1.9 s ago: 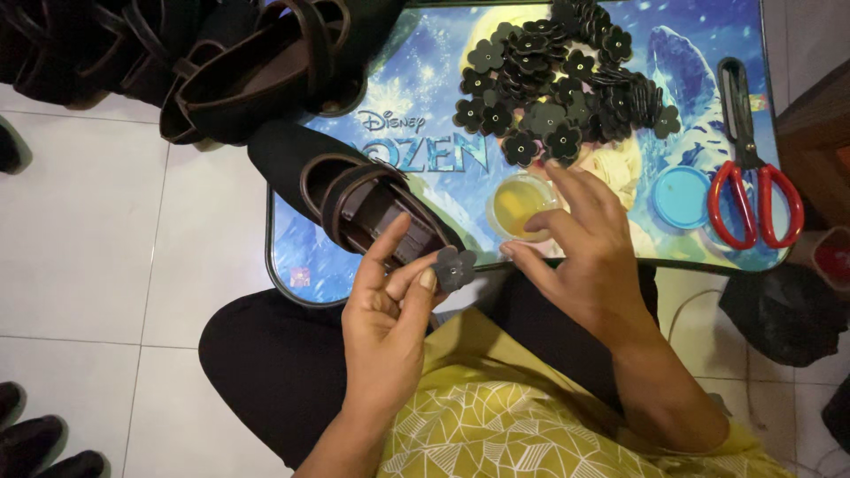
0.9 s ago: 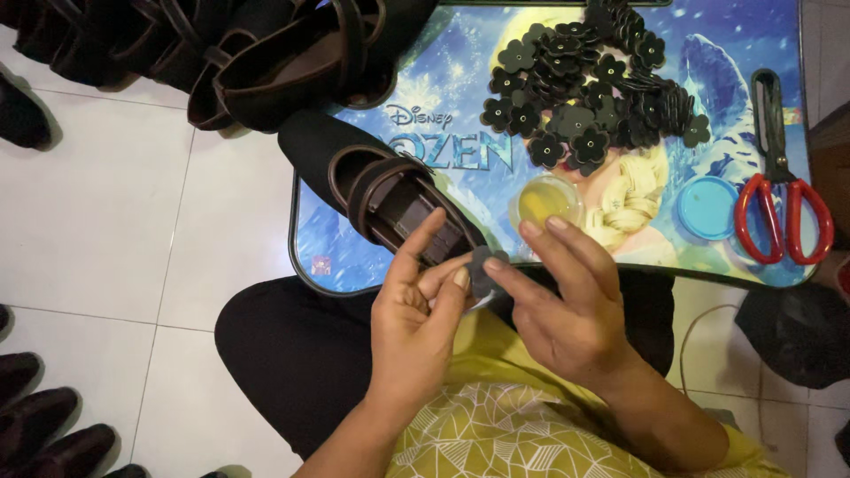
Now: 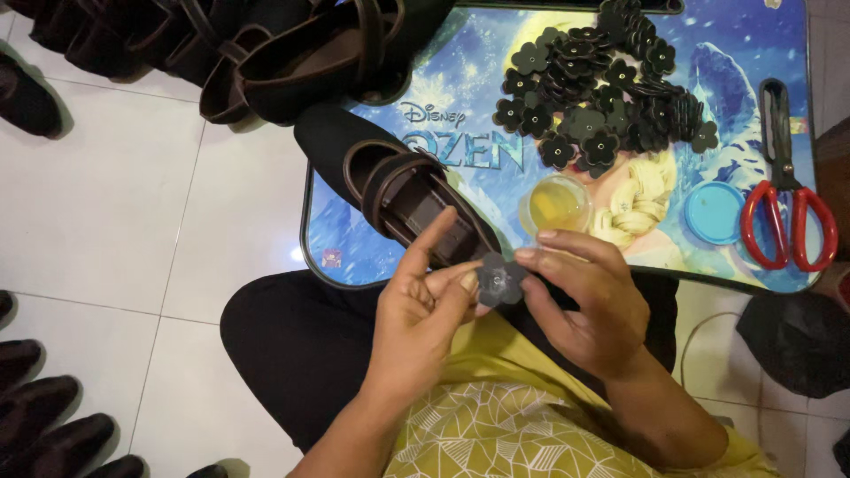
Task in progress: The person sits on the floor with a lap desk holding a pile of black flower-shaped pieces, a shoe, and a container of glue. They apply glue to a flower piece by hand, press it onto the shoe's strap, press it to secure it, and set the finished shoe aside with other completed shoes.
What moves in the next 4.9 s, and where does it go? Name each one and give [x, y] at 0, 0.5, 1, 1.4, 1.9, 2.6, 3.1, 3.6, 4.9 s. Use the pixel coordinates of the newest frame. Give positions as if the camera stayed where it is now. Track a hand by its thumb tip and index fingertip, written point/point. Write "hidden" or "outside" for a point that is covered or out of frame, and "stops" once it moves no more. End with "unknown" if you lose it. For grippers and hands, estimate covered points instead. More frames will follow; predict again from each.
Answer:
black Mary Jane shoe with brown trim: [392, 182] [392, 182] [392, 182] [392, 182] [394, 240] [383, 247] [385, 247] [396, 257] [399, 271]
black flower piece: [499, 280] [497, 292] [504, 289] [514, 255] [488, 261] [420, 272] [414, 263] [412, 284] [410, 314]
left hand: [469, 278]/[447, 216] [467, 290]/[428, 215] [467, 302]/[387, 230] [348, 240]/[347, 169] [400, 279]/[376, 247] [428, 313]/[390, 260] [416, 278]/[391, 260] [414, 290]/[388, 285] [415, 319]/[393, 312]
right hand: [526, 274]/[542, 257] [518, 280]/[538, 269] [528, 283]/[556, 253] [535, 264]/[564, 202] [513, 263]/[533, 191] [446, 269]/[451, 193] [442, 268]/[449, 190] [437, 297]/[447, 208] [429, 325]/[456, 232]

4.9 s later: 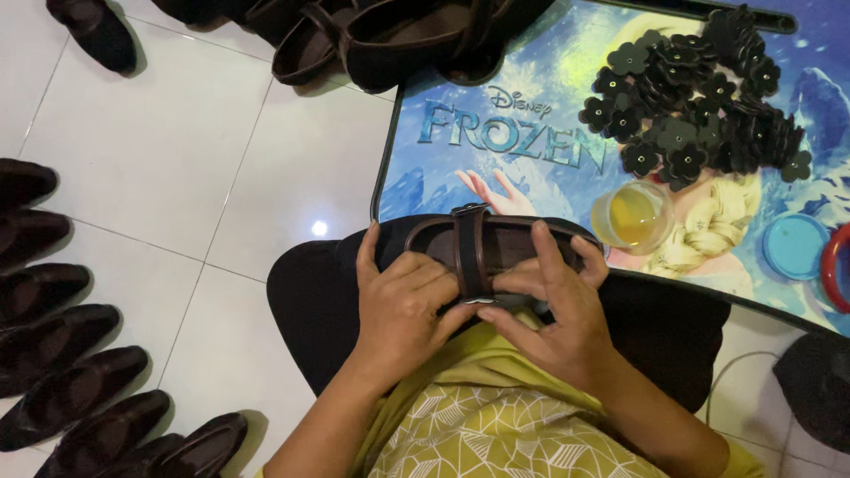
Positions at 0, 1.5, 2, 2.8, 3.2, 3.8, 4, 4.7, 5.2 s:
black Mary Jane shoe with brown trim: [471, 258] [425, 203] [460, 177] stops
black flower piece: [475, 301] hidden [462, 220] [480, 216] stops
black flower piece: hidden hidden [726, 166] [552, 284] [545, 289] [579, 280] [583, 287] [568, 281] [566, 281]
left hand: [475, 308]/[455, 298] [438, 257]/[404, 265] [465, 231]/[424, 199] [544, 288]/[551, 270] [534, 291]/[540, 265] [552, 291]/[558, 244] [559, 296]/[567, 243] [544, 293]/[536, 231] [542, 289]/[530, 226]
right hand: [489, 316]/[542, 227] [704, 182]/[839, 111] [720, 177]/outside [603, 257]/[642, 217] [618, 266]/[652, 237] [640, 324]/[637, 296] [619, 310]/[604, 281] [616, 307]/[598, 278] [609, 308]/[591, 282]

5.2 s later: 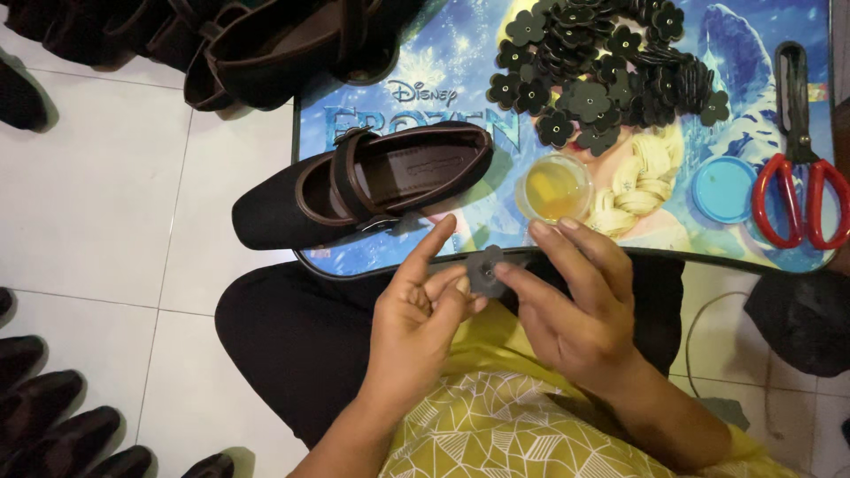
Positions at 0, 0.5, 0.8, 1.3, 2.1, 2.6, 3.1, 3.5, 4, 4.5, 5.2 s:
black flower piece: [487, 271] [481, 286] [461, 282] [440, 232] [420, 212] [426, 217] [655, 169] [636, 191] stops
left hand: [463, 284]/[447, 222] [452, 297]/[442, 230] [420, 288]/[417, 233] [320, 232]/[314, 205] [331, 174]/[320, 137] [333, 176]/[324, 139] [323, 190]/[315, 154] [318, 189]/[310, 159] stops
right hand: [530, 291]/[502, 270] [512, 272]/[521, 250] [491, 273]/[502, 215] [472, 244]/[477, 163] [451, 223]/[454, 146] [458, 227]/[460, 151] [662, 193]/[746, 141] [636, 178]/[707, 101] [597, 121]/[644, 6] [654, 85]/[717, 12] [567, 136]/[591, 31]

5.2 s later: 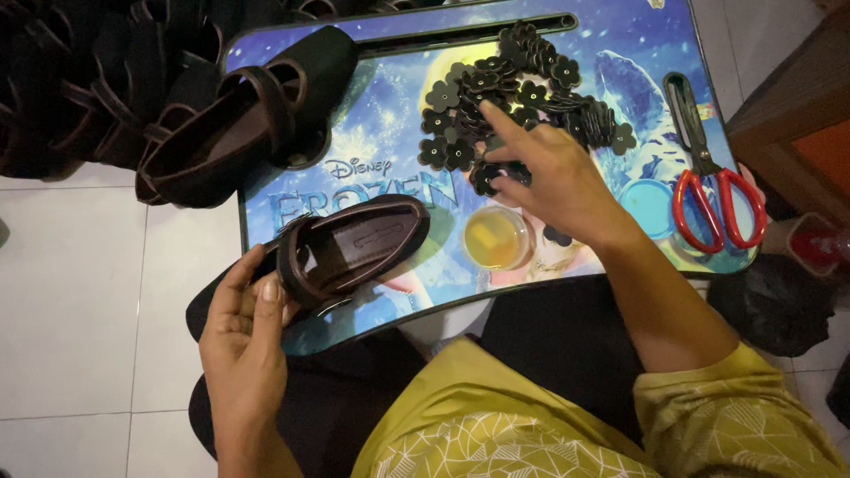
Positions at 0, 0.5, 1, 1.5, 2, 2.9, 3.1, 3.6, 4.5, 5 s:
black flower piece: [333, 305] [334, 304] [332, 302] [332, 302] [332, 302] [332, 302] [332, 302] [332, 302] [324, 299] [333, 282]
black flower piece: hidden [485, 177] [463, 312] [442, 320] [451, 308] [454, 313] [447, 314] [443, 320] [333, 263] [323, 243]
left hand: [269, 280]/[257, 251] [269, 291]/[241, 257] [440, 332]/[439, 295] [435, 327]/[417, 290] [434, 315]/[427, 283] [431, 321]/[420, 277] [426, 323]/[414, 277] [415, 327]/[403, 279] [268, 269]/[243, 231] [264, 228]/[248, 185]
right hand: [492, 187]/[488, 104] [495, 180]/[481, 108] [485, 314]/[492, 304] [481, 285]/[493, 244] [492, 296]/[515, 271] [488, 331]/[455, 313] [486, 331]/[452, 315] [477, 335]/[446, 332] [349, 260]/[331, 159] [329, 231]/[286, 129]

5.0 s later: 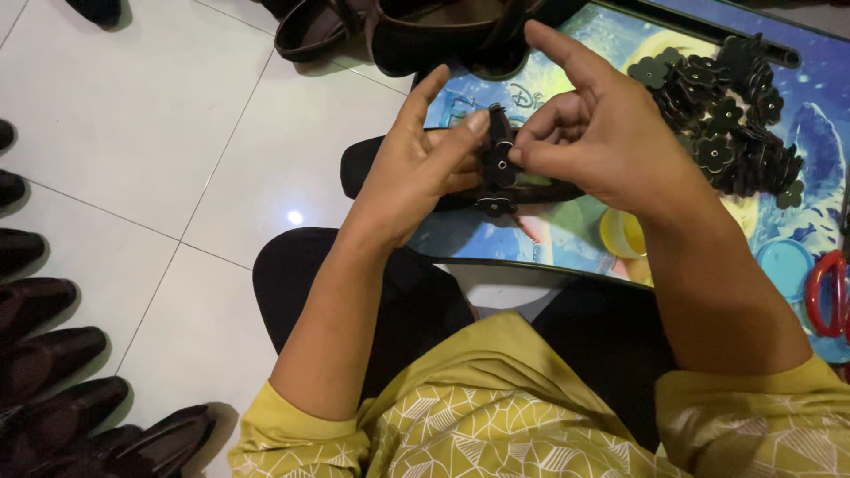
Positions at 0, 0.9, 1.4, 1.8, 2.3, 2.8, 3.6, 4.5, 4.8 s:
black flower piece: [494, 204] [492, 208] [492, 211] [492, 213] [485, 216] [468, 222] [467, 219] [490, 215] [490, 215]
black flower piece: [501, 163] [499, 160] [496, 170] [495, 178] [475, 180] [452, 177] [446, 186] [478, 182] [478, 182]
black flower piece: [657, 173] [657, 173] [657, 173] [657, 173] [657, 173] [657, 173] [659, 168] [552, 281] [546, 279]
left hand: [474, 119]/[441, 74] [488, 168]/[442, 69] [490, 176]/[448, 71] [489, 178]/[443, 78] [488, 187]/[442, 92] [464, 185]/[436, 108] [456, 190]/[405, 98] [548, 287]/[554, 274] [547, 287]/[554, 260]
right hand: [521, 153]/[531, 32] [516, 162]/[513, 32] [518, 174]/[533, 44] [513, 180]/[551, 67] [682, 187]/[797, 106] [760, 200]/outside [647, 187]/[694, 84] [627, 272]/[667, 236] [608, 265]/[647, 226]

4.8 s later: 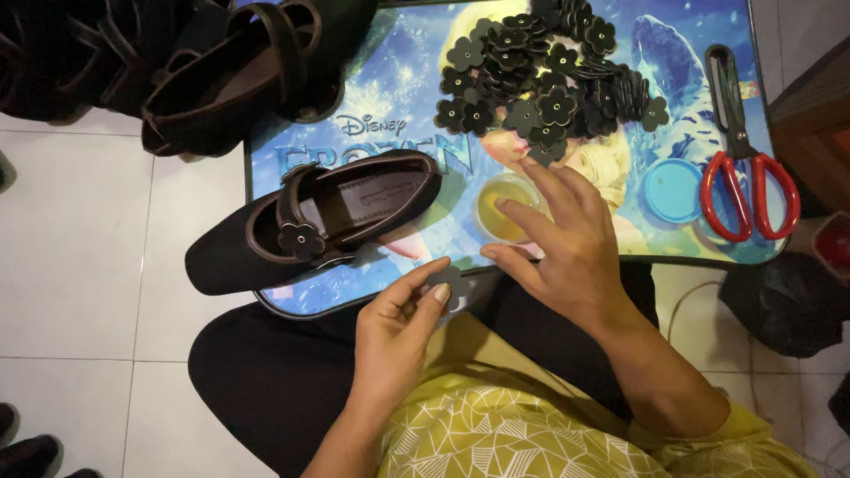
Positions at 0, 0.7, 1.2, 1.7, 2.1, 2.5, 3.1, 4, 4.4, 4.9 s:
black Mary Jane shoe with brown trim: [315, 220] [315, 220] [315, 220] [315, 220] [315, 220] [315, 220] [315, 220] [336, 235] [335, 254] [334, 253]
black flower piece: [300, 239] [300, 239] [300, 239] [300, 239] [300, 239] [300, 239] [300, 239] [313, 190] [330, 229] [328, 228]
black flower piece: [445, 283] [460, 278] [466, 282] [462, 285] [464, 285] [462, 284] [441, 312] [400, 248] [379, 270] [385, 260]
left hand: [443, 293]/[446, 262] [443, 292]/[434, 242] [443, 303]/[416, 239] [437, 302]/[401, 235] [438, 301]/[401, 234] [433, 300]/[396, 235] [409, 321]/[387, 247] [280, 209]/[269, 164] [305, 258]/[284, 203] [308, 260]/[285, 205]
right hand: [488, 253]/[504, 205] [509, 294]/[521, 268] [497, 305]/[471, 288] [500, 303]/[469, 289] [488, 310]/[458, 295] [495, 305]/[465, 294] [460, 298]/[455, 249] [422, 244]/[404, 161] [389, 262]/[369, 166] [399, 260]/[409, 171]

